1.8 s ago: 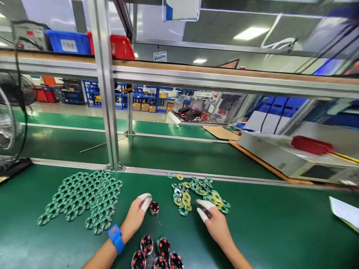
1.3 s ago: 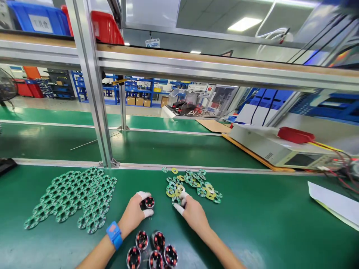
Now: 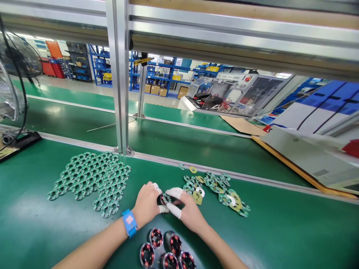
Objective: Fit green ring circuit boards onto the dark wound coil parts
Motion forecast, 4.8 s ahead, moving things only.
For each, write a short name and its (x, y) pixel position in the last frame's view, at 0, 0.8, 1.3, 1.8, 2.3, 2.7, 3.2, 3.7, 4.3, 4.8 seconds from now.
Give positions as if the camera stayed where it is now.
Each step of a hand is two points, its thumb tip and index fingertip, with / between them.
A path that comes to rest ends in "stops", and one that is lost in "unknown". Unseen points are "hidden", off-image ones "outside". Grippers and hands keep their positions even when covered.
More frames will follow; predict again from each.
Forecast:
dark wound coil: (162, 200) (167, 196) (168, 199) (183, 206) (188, 203) (156, 171) (122, 136) stops
dark wound coil: (174, 242) (174, 242) (174, 242) (174, 242) (174, 242) (171, 220) (169, 198) (165, 199) (169, 201) (169, 201)
green ring circuit board: (167, 197) (171, 193) (171, 196) (184, 203) (188, 201) (156, 168) (122, 134) stops
green ring circuit board: hidden hidden hidden hidden hidden hidden hidden hidden (191, 181) (175, 191)
left hand: (169, 206)/(161, 198) (169, 204)/(161, 198) (168, 203)/(160, 200) (160, 204)/(166, 203) (162, 208)/(164, 209) unknown
right hand: (168, 202)/(164, 195) (169, 202)/(164, 193) (166, 202)/(163, 194) (168, 206)/(162, 192) (176, 206)/(168, 194) unknown

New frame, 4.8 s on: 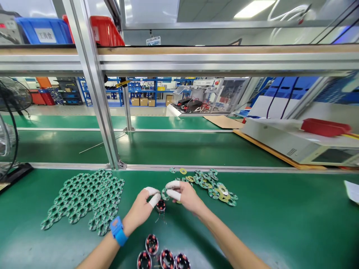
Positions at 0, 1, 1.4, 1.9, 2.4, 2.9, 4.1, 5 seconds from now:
dark wound coil: (161, 205) (159, 207) (160, 206) (160, 206) (161, 205) (164, 204) (131, 155) (131, 155)
dark wound coil: (182, 262) (182, 262) (182, 262) (182, 262) (182, 262) (182, 262) (165, 206) (164, 205)
green ring circuit board: (165, 194) (161, 204) (162, 204) (161, 205) (161, 203) (164, 202) (132, 153) (132, 153)
left hand: (158, 194)/(159, 198) (163, 210)/(159, 204) (164, 213)/(158, 204) (163, 209)/(159, 205) (157, 211)/(159, 196) (154, 213)/(161, 214) (160, 216)/(166, 191) (151, 184)/(157, 178)
right hand: (167, 191)/(164, 191) (163, 210)/(159, 200) (163, 210)/(159, 201) (161, 209)/(158, 201) (165, 213)/(159, 197) (167, 210)/(160, 199) (166, 215)/(158, 200) (178, 193)/(172, 192)

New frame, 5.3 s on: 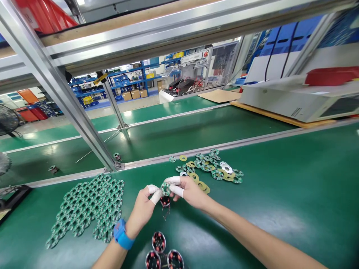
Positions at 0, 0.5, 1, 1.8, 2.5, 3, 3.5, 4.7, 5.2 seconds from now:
dark wound coil: (165, 202) (166, 201) (163, 201) (163, 202) (164, 202) (164, 201) (165, 200) (142, 152) (129, 158)
dark wound coil: (175, 260) (175, 260) (175, 260) (175, 260) (175, 260) (175, 260) (175, 260) hidden (168, 195)
green ring circuit board: (165, 188) (170, 188) (165, 199) (165, 199) (165, 199) (165, 199) (165, 198) (142, 150) (129, 155)
left hand: (163, 190)/(162, 198) (172, 212)/(165, 195) (171, 204)/(163, 198) (171, 204)/(164, 199) (169, 203)/(164, 199) (169, 203)/(164, 198) (166, 208)/(162, 191) (148, 158)/(147, 151) (158, 206)/(159, 179)
right hand: (167, 188)/(161, 186) (170, 194)/(166, 186) (166, 205)/(161, 197) (165, 201)/(160, 195) (165, 202)/(162, 193) (165, 204)/(161, 195) (171, 207)/(162, 190) unknown

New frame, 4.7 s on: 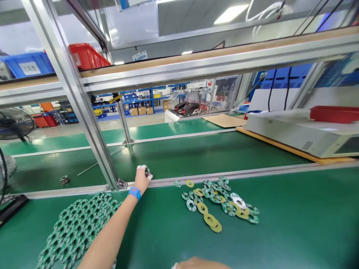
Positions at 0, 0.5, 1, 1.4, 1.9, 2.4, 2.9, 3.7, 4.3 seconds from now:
dark wound coil: (148, 173) (42, 194) stops
dark wound coil: hidden (172, 228) (169, 227) (167, 226) (167, 226) (168, 224) (165, 227) (164, 226) (168, 226)
green ring circuit board: (148, 170) (42, 191) stops
green ring circuit board: hidden hidden hidden hidden (180, 223) (183, 215) (167, 226) (164, 222) (171, 226)
left hand: (152, 179)/(151, 171) (160, 241)/(163, 206) (166, 237)/(170, 218) (160, 234)/(166, 210) (159, 214)/(162, 206) (172, 234)/(167, 212) (172, 231)/(165, 225) (172, 231)/(166, 225) (161, 237)/(170, 224)

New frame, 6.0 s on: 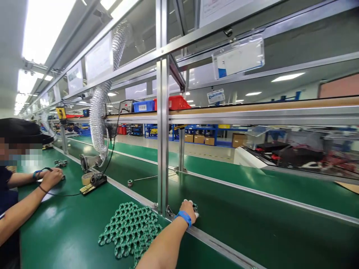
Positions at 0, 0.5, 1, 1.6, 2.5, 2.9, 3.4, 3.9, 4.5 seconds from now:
dark wound coil: (194, 209) (133, 186) stops
green ring circuit board: (195, 207) (133, 185) stops

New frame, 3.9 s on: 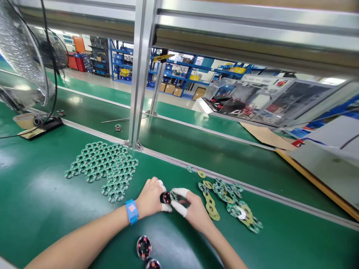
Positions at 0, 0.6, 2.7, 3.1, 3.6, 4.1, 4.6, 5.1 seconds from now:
dark wound coil: (166, 198) (166, 198) (167, 144) (163, 146) (163, 146) (163, 146) (163, 146) hidden
dark wound coil: hidden hidden (186, 245) (174, 215) (171, 215) (169, 206) stops
green ring circuit board: (174, 196) (169, 195) (167, 142) (163, 144) (163, 144) (163, 144) (163, 144) hidden
green ring circuit board: hidden hidden hidden hidden hidden (212, 208) (182, 211) (189, 201)
left hand: (174, 211)/(164, 197) (174, 207)/(165, 197) (171, 146)/(170, 140) (164, 221)/(178, 198) (170, 222)/(179, 213) (163, 214)/(174, 199) (176, 206)/(175, 212) (176, 215)/(171, 201)
right hand: (173, 200)/(170, 193) (171, 201)/(168, 191) (184, 253)/(177, 230) (180, 225)/(172, 204) (170, 239)/(161, 237) (210, 208)/(211, 197) (185, 207)/(179, 200) (186, 205)/(185, 197)

